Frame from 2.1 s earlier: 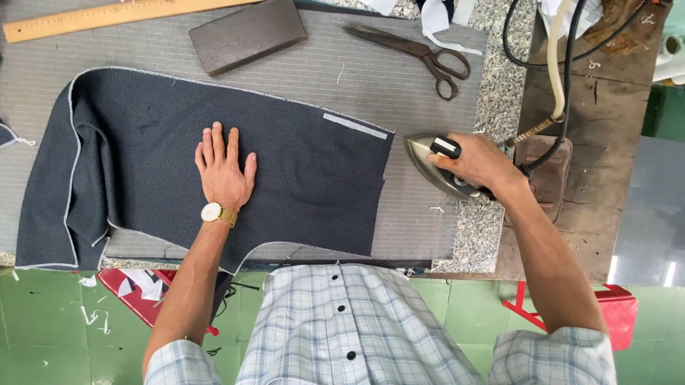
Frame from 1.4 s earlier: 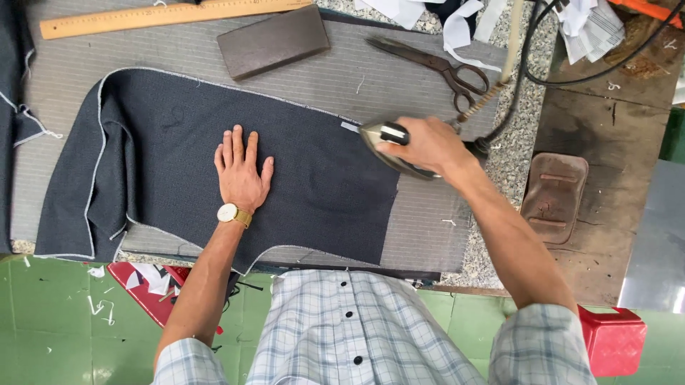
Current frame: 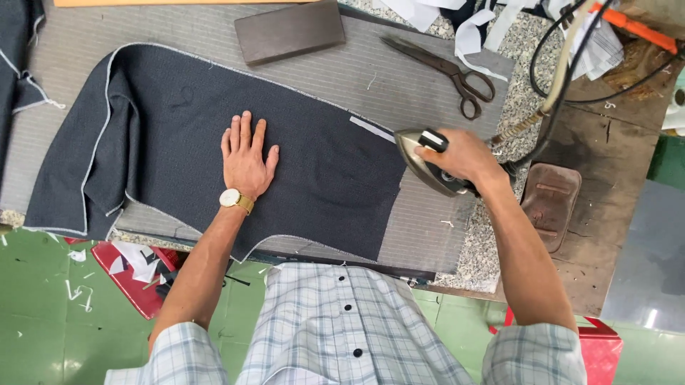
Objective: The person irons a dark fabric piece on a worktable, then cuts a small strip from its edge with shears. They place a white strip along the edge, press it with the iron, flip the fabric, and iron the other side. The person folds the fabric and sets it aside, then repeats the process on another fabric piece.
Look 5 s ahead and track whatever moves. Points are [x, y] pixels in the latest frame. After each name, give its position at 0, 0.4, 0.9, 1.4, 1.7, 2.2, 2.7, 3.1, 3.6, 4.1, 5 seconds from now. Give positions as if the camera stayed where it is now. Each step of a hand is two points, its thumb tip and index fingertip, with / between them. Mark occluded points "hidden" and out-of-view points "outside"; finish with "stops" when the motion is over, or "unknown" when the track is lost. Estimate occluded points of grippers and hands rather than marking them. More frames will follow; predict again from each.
steam iron with black handle: [441, 164] [414, 158] [304, 118] [368, 152] [425, 173] [390, 139] [280, 101] [289, 129] [256, 99] [300, 107] [419, 143]
dark fabric trouser panel: [219, 155] [212, 154] [214, 154] [211, 152] [211, 151] [212, 151] [212, 155] [211, 154] [208, 165] [196, 156] [213, 154]
left hand: [278, 145]/[263, 120] [252, 152]/[233, 127] [240, 158]/[222, 135] [243, 160]/[223, 136] [243, 159]/[223, 136] [243, 159]/[223, 135] [240, 158]/[221, 136] [242, 159]/[215, 136] stops
right hand: [415, 156]/[431, 156] [382, 152]/[401, 151] [249, 118]/[273, 108] [329, 160]/[341, 151] [399, 174]/[417, 171] [349, 135]/[373, 136] [223, 109]/[250, 100] [242, 148]/[255, 137] [205, 103]/[224, 84] [256, 105]/[285, 101] [386, 140]/[402, 140]

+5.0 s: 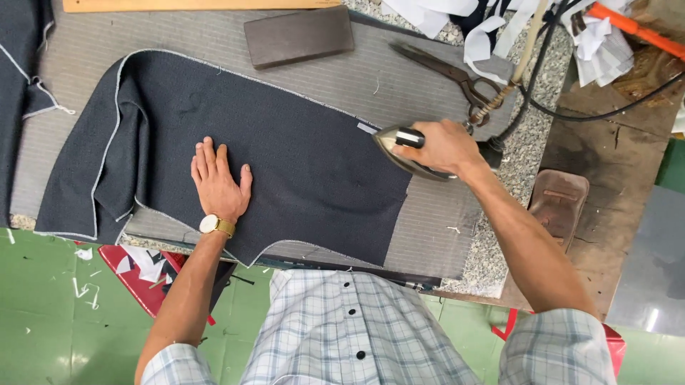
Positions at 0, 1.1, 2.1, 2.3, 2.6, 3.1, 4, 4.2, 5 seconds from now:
steam iron with black handle: [428, 153] [290, 116] [427, 152] [395, 137] [325, 123] [361, 145] [403, 136] [365, 119] [381, 128]
left hand: [248, 164]/[224, 145] [218, 165]/[204, 158] [221, 161]/[209, 155] [222, 160]/[210, 155] [216, 161]/[208, 155] [221, 161]/[210, 156] stops
right hand: [396, 149]/[412, 149] [238, 124]/[255, 115] [394, 152]/[411, 154] [352, 141]/[373, 139] [265, 127]/[296, 121] [314, 163]/[327, 151] [359, 134]/[381, 137] [314, 121]/[339, 120] [336, 129]/[366, 133]

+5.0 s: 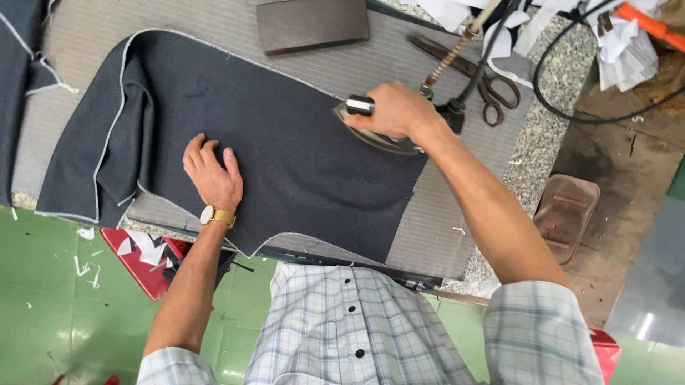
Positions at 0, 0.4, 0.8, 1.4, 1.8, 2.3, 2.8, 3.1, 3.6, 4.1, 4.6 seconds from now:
steam iron with black handle: [393, 123] [429, 144] [431, 141] [375, 108] [437, 142] [483, 193] [491, 222] [490, 225] [492, 229] [566, 240] [573, 226]
dark fabric trouser panel: [230, 144] [233, 149] [245, 153] [257, 157] [270, 160] [270, 160] [270, 160] [270, 160] [270, 160] [254, 160] [250, 161]
dark rectangular pressing block: [312, 24] [312, 24] [312, 24] [312, 24] [317, 19] [333, 23] [395, 124] [396, 125] [353, 46] stops
left hand: [227, 149]/[216, 143] [228, 148]/[217, 143] [230, 148]/[219, 143] [234, 144]/[222, 138] [318, 80]/[299, 35] [329, 67]/[328, 5] [388, 151]/[414, 111] [390, 151]/[415, 109] [344, 94]/[350, 65] [244, 224]/[229, 210] [210, 198]/[185, 183]
right hand: [346, 122]/[378, 127] [390, 139]/[416, 144] [381, 137]/[406, 142] [315, 108]/[341, 104] [387, 132]/[405, 141] [439, 171]/[449, 184] [468, 203]/[479, 218] [469, 203]/[479, 215] [470, 205]/[484, 222] [575, 202]/[577, 236] [607, 198]/[620, 218]

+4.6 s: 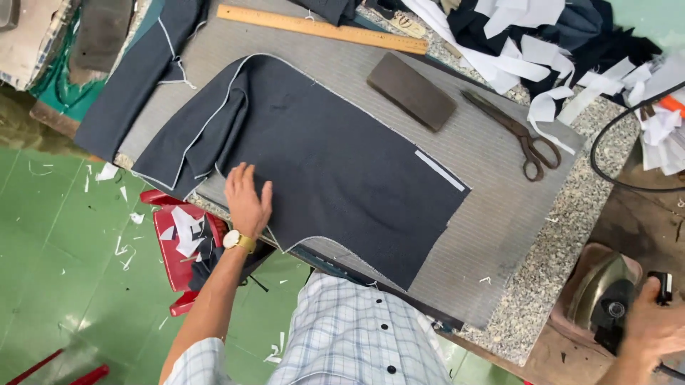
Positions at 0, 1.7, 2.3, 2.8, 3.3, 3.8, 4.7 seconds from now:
dark fabric trouser panel: [305, 166] [339, 249] [275, 219] [339, 155] [342, 164] [343, 166] [336, 158]
left hand: [268, 183]/[252, 167] [250, 253]/[247, 275] unknown
right hand: [650, 273]/[665, 297] [434, 269]/[443, 249] [542, 313]/[537, 294] [546, 215]/[566, 207] [510, 242]/[535, 246] [518, 261]/[534, 252] [479, 183]/[514, 179]

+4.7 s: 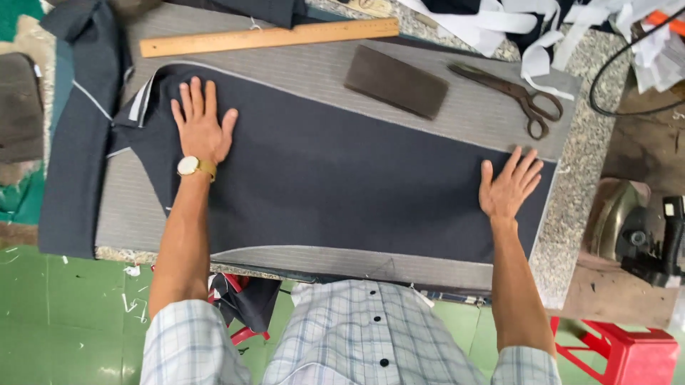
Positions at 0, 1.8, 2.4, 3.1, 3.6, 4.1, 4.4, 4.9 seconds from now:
steam iron with black handle: [636, 233] [625, 242] [325, 224] [223, 215] [274, 133] [492, 191] [548, 195] [407, 187]
dark fabric trouser panel: [332, 176] [343, 187] [324, 156] [299, 170] [303, 179] [306, 172] [313, 175] [310, 177]
left hand: [236, 111]/[210, 84] [195, 288]/[189, 279] [173, 200]/[172, 208] [158, 189]/[147, 186] [204, 225]/[190, 216] [212, 233]/[191, 222] stops
right hand: [486, 162]/[520, 148] [626, 226]/[646, 233] [292, 218]/[313, 202] [174, 234]/[206, 216] [227, 106]/[258, 110] [488, 153]/[498, 160] [561, 153]/[566, 177] [376, 169]/[398, 167]

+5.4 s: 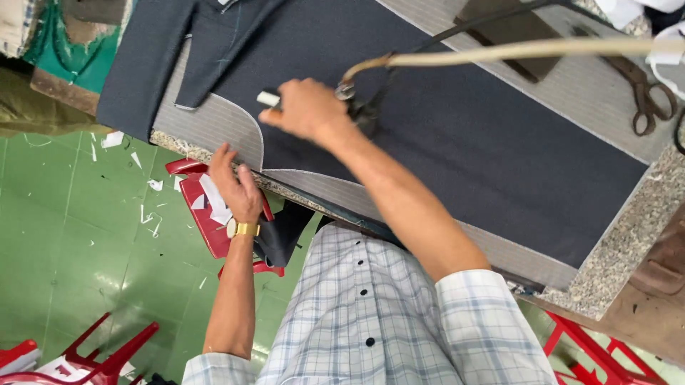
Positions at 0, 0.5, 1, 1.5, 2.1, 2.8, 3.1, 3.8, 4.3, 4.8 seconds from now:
steam iron with black handle: [319, 113] [379, 172] [593, 231] [584, 248] [442, 112] [619, 178] [646, 207] [444, 142] [354, 15] [356, 129]
dark fabric trouser panel: [412, 123] [426, 115] [439, 128] [428, 123] [419, 118] [431, 114] [422, 127] [407, 122] [385, 116] [402, 117]
left hand: [242, 164]/[237, 151] [301, 145]/[295, 131] [355, 142]/[350, 131] [353, 141]/[347, 129] [352, 141]/[345, 130] [353, 141]/[347, 128] [353, 140]/[348, 128] [337, 146]/[327, 132] [294, 149]/[286, 134] [296, 152]/[287, 136]
right hand: [261, 115]/[283, 106] [341, 165]/[350, 157] [599, 207]/[608, 212] [572, 231]/[578, 230] [396, 93]/[413, 89] [618, 143]/[612, 153] [673, 163]/[662, 191] [405, 129]/[420, 128] outside [307, 120]/[323, 114]

